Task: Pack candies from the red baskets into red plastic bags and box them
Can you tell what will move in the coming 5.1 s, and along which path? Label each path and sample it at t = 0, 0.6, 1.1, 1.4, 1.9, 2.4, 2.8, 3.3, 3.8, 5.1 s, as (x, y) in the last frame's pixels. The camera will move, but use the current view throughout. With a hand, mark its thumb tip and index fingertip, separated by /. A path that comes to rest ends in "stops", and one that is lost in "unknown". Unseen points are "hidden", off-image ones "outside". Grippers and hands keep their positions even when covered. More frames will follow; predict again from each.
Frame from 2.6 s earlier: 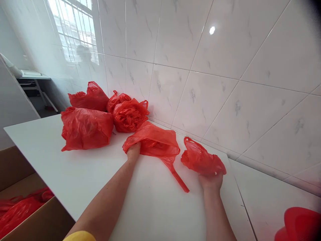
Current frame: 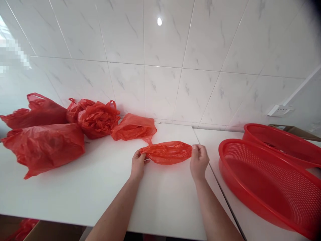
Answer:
red plastic bag: (167, 153) (169, 158) (170, 162) (168, 166) (177, 172) (175, 169) (175, 163) (176, 162) (177, 159) (174, 161)
left hand: (147, 152)/(147, 151) (139, 152)/(137, 147) (157, 160)/(158, 156) (154, 169)/(163, 156) (159, 181)/(173, 179) unknown

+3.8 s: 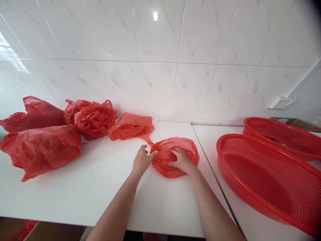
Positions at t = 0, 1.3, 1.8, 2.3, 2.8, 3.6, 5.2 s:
red plastic bag: (174, 157) (171, 159) (168, 157) (171, 158) (167, 158) (164, 157) (175, 158)
right hand: (169, 165)/(170, 151) (173, 153)/(176, 152) (177, 150)/(180, 151) (164, 158)/(164, 158) (167, 165)/(163, 164) (164, 157)/(166, 150) (201, 143)/(199, 143)

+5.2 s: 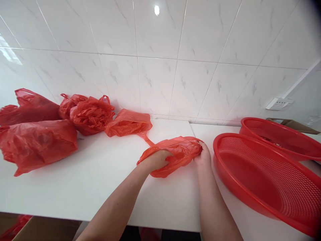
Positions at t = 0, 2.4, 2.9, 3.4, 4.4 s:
red plastic bag: (172, 155) (169, 166) (166, 163) (167, 162) (169, 155)
right hand: (198, 141)/(196, 141) (178, 164)/(174, 156) (175, 171)/(168, 156) (182, 162)/(171, 159) unknown

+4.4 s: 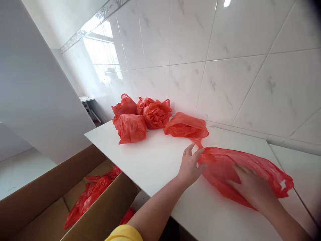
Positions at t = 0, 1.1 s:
red plastic bag: (241, 175) (229, 169)
left hand: (207, 166)/(206, 150) (210, 151)/(202, 146)

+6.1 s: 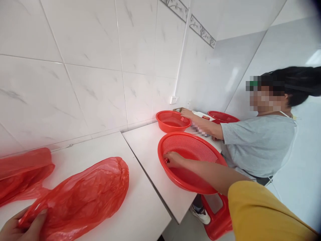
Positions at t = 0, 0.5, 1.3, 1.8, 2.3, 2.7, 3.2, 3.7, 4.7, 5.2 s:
red plastic bag: hidden (89, 197) (87, 196) (85, 193) (89, 185) (72, 183) (70, 222) (80, 197) (82, 205) (87, 200)
handful of wrapped candies: (163, 158) (151, 148) (96, 185) (96, 185) hidden hidden hidden hidden hidden hidden

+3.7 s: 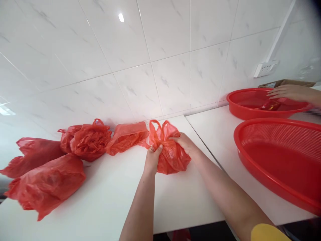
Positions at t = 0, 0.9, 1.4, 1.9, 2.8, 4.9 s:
red plastic bag: (169, 151) (167, 157) (169, 155) (167, 155) (171, 158) (143, 197)
left hand: (163, 147)/(161, 142) (157, 144)/(158, 149) (169, 150)/(160, 140) (159, 145)/(160, 149) (166, 149)/(162, 150) (138, 198)/(137, 197)
right hand: (170, 138)/(168, 135) (163, 144)/(159, 141) (164, 141)/(165, 145) (169, 136)/(165, 148) (168, 148)/(166, 146) unknown

